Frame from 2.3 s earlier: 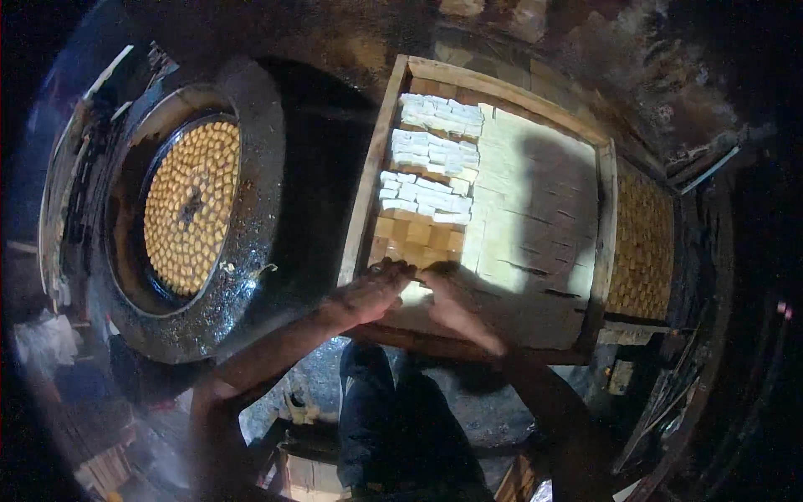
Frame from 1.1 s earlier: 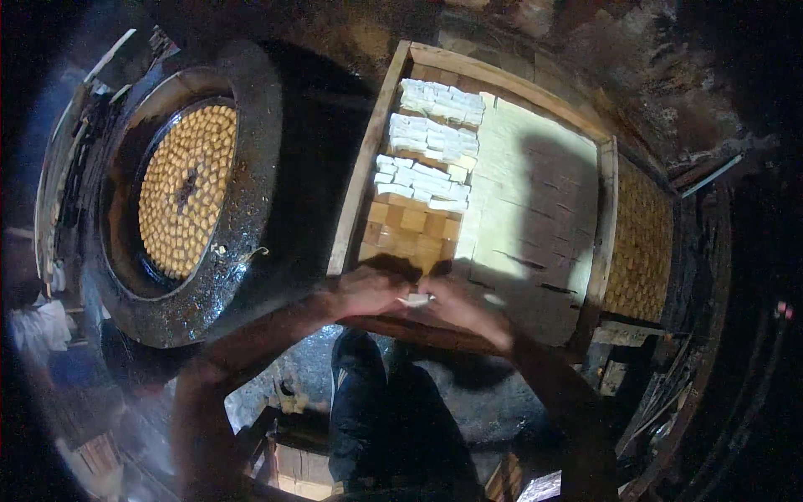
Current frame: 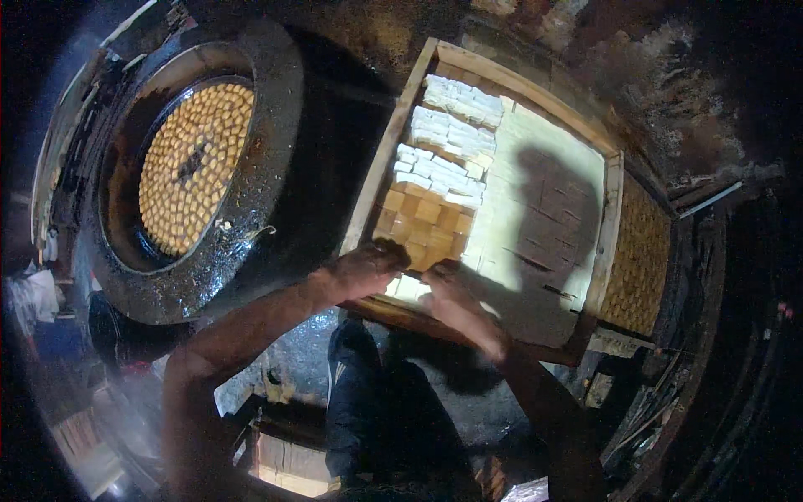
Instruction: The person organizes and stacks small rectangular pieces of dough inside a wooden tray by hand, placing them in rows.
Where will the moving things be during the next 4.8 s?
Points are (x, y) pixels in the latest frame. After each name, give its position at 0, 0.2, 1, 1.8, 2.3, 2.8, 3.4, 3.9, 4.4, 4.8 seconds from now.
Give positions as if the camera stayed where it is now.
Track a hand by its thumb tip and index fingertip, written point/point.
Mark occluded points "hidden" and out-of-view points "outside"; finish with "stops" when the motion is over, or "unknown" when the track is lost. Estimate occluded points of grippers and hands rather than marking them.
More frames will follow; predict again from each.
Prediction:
stack of white dough pieces: (409, 289) (411, 290) (423, 294) (421, 296) (422, 268) (411, 264) (411, 264) (411, 264) (412, 273) (416, 270)
left hand: (383, 282)/(405, 263) (389, 287)/(408, 266) (408, 299)/(417, 274) (409, 297)/(426, 272) (396, 298)/(403, 277) (389, 297)/(396, 284) (385, 289)/(393, 277) (387, 299)/(401, 287) (394, 293)/(411, 282) (394, 260)/(412, 240)
right hand: (423, 302)/(425, 279) (426, 305)/(427, 281) (424, 312)/(421, 283) (436, 299)/(429, 279) (436, 302)/(433, 289) (424, 297)/(424, 297) (422, 304)/(417, 295) (426, 308)/(416, 293) (425, 292)/(425, 296) (436, 278)/(429, 255)

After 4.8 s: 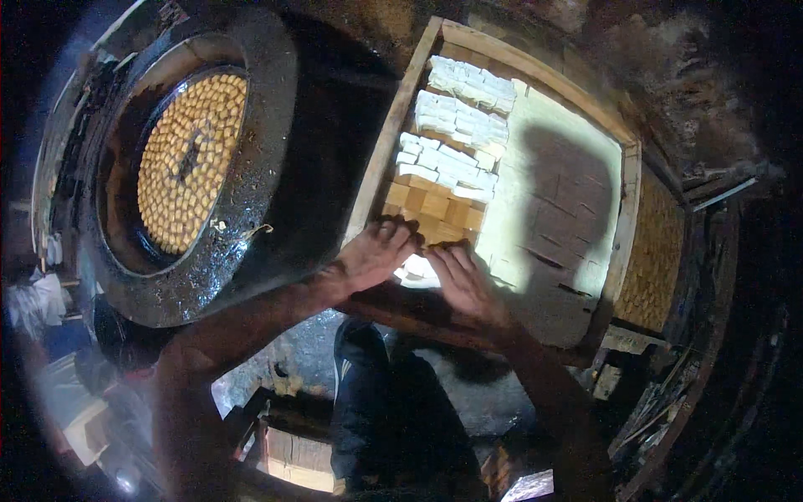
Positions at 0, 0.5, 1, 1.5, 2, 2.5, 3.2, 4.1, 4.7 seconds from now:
stack of white dough pieces: (418, 270) (427, 244) (430, 223) (414, 212) (405, 217) stops
left hand: (394, 259)/(413, 236) (402, 244)/(420, 218) (408, 236)/(424, 203) (375, 226)/(398, 174) (375, 233)/(385, 219) (374, 234)/(383, 216) (382, 217)/(395, 193) (382, 210)/(394, 190) (379, 229)/(392, 199)
right hand: (439, 277)/(431, 253) (430, 260)/(431, 224) (453, 228)/(446, 204) (413, 238)/(423, 199) (400, 230)/(406, 200) (402, 231)/(407, 196) (402, 231)/(407, 202) (381, 232)/(408, 204) (389, 231)/(410, 202)

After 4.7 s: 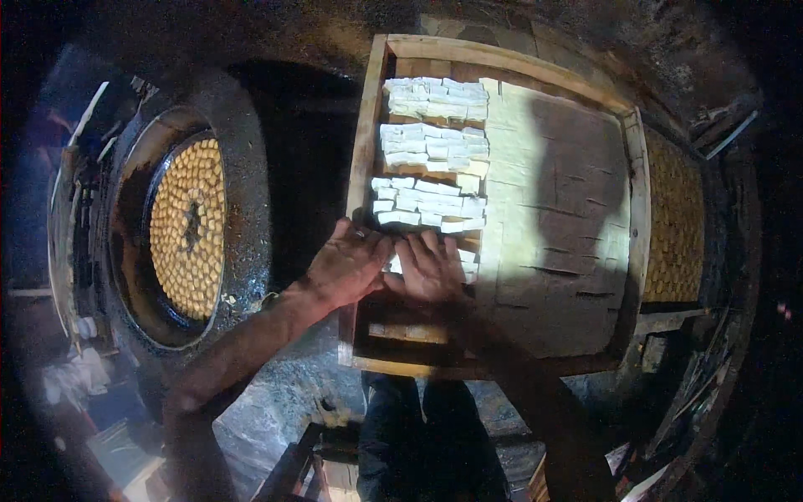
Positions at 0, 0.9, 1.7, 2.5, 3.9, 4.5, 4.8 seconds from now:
stack of white dough pieces: (397, 264) (418, 263) (430, 263) (450, 262) (420, 265) stops
left hand: (378, 277)/(384, 246) (401, 268)/(413, 242) (410, 276)/(419, 239) (438, 277)/(446, 241) (493, 90)/(504, 81) (499, 111)/(508, 96) (510, 109)/(518, 91)
right hand: (390, 276)/(404, 243) (435, 269)/(430, 241) (447, 268)/(439, 238) (470, 271)/(463, 241) (546, 116)/(534, 100) (543, 120)/(523, 103) (546, 123)/(533, 101)

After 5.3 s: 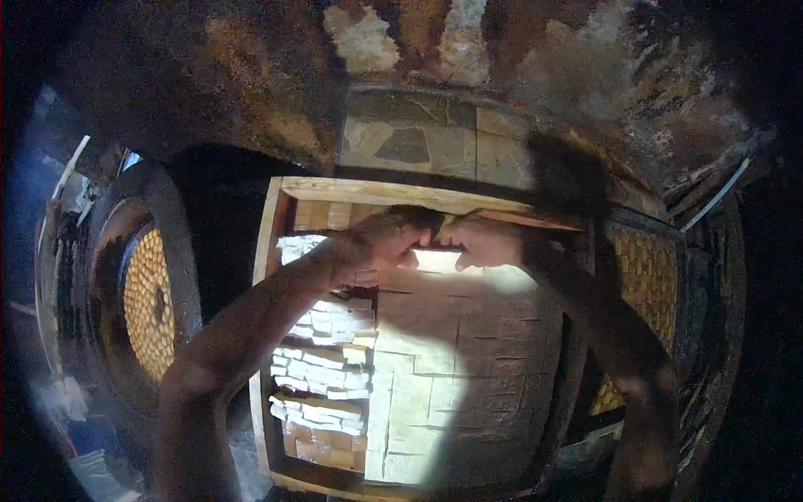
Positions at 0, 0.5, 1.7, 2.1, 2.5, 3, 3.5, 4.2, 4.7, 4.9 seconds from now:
stack of white dough pieces: (435, 260) (429, 259) (442, 263) (442, 255) (434, 285) (438, 291) (440, 302) (445, 308) (460, 307) (446, 321)
left hand: (412, 266)/(422, 241) (401, 264)/(414, 238) (434, 279)/(433, 243) (436, 268)/(429, 249) (443, 296)/(431, 252) (439, 307)/(429, 267) (436, 318)/(430, 273) (453, 321)/(434, 273) (465, 330)/(446, 278) (449, 341)/(440, 289)
right hand: (460, 270)/(447, 249) (446, 271)/(442, 246) (437, 289)/(441, 256) (432, 273)/(435, 248) (434, 302)/(440, 261) (431, 320)/(432, 283) (447, 300)/(439, 282) (441, 330)/(444, 282) (462, 316)/(457, 288) (449, 311)/(446, 300)

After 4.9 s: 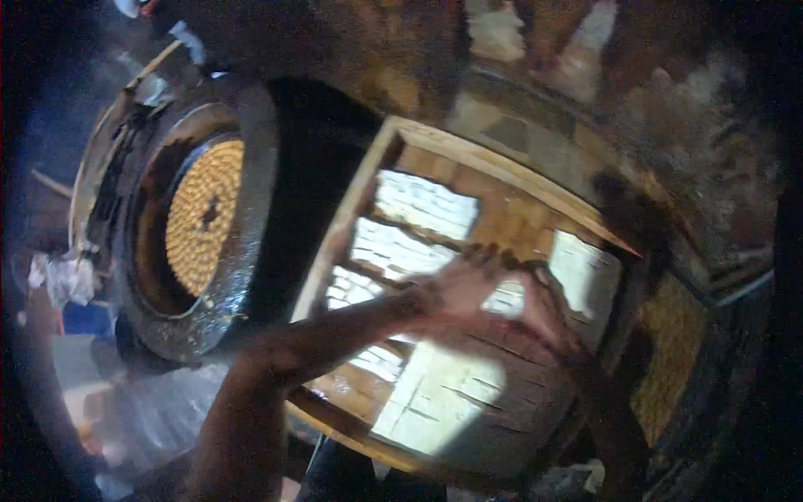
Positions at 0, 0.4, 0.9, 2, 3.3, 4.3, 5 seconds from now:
stack of white dough pieces: (504, 299) (504, 299) (413, 391) (344, 384) (328, 374) (357, 382) (359, 381)
left hand: (504, 317)/(511, 266) (490, 304)/(510, 265) (406, 404)/(424, 364) (334, 372)/(348, 355) (315, 364)/(324, 347) (341, 381)/(363, 364) (354, 387)/(373, 371)
right hand: (508, 292)/(508, 281) (509, 306)/(517, 277) (425, 397)/(428, 353) (353, 388)/(355, 365) (331, 381)/(342, 355) (374, 396)/(377, 371) (380, 397)/(386, 376)

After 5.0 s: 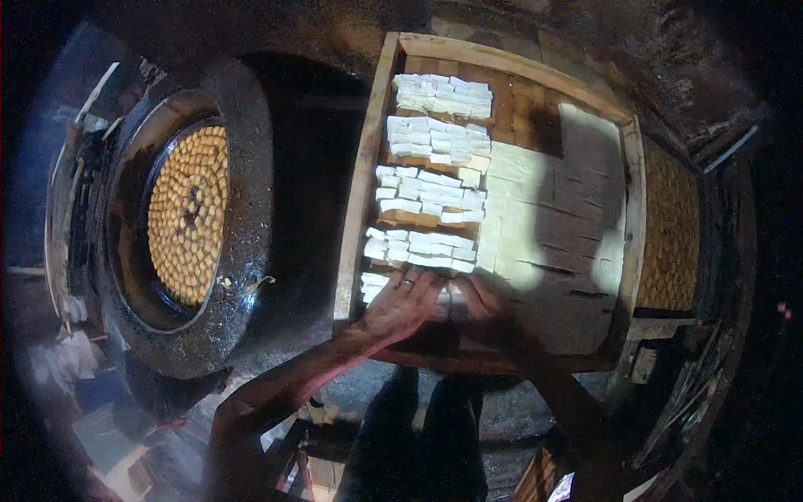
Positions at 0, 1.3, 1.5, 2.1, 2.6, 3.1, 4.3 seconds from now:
stack of white dough pieces: hidden (520, 172) (525, 171) (533, 171) (535, 173) (534, 181) (534, 184)
left hand: (423, 308)/(439, 279) (519, 171)/(515, 150) (526, 172)/(528, 148) (532, 174)/(527, 152) (527, 185)/(525, 164) (532, 181)/(529, 153) (534, 182)/(526, 164)
right hand: (453, 308)/(453, 281) (536, 181)/(531, 159) (527, 183)/(521, 165) (547, 185)/(527, 162) (546, 179)/(537, 164) (552, 201)/(545, 179) (529, 197)/(528, 179)

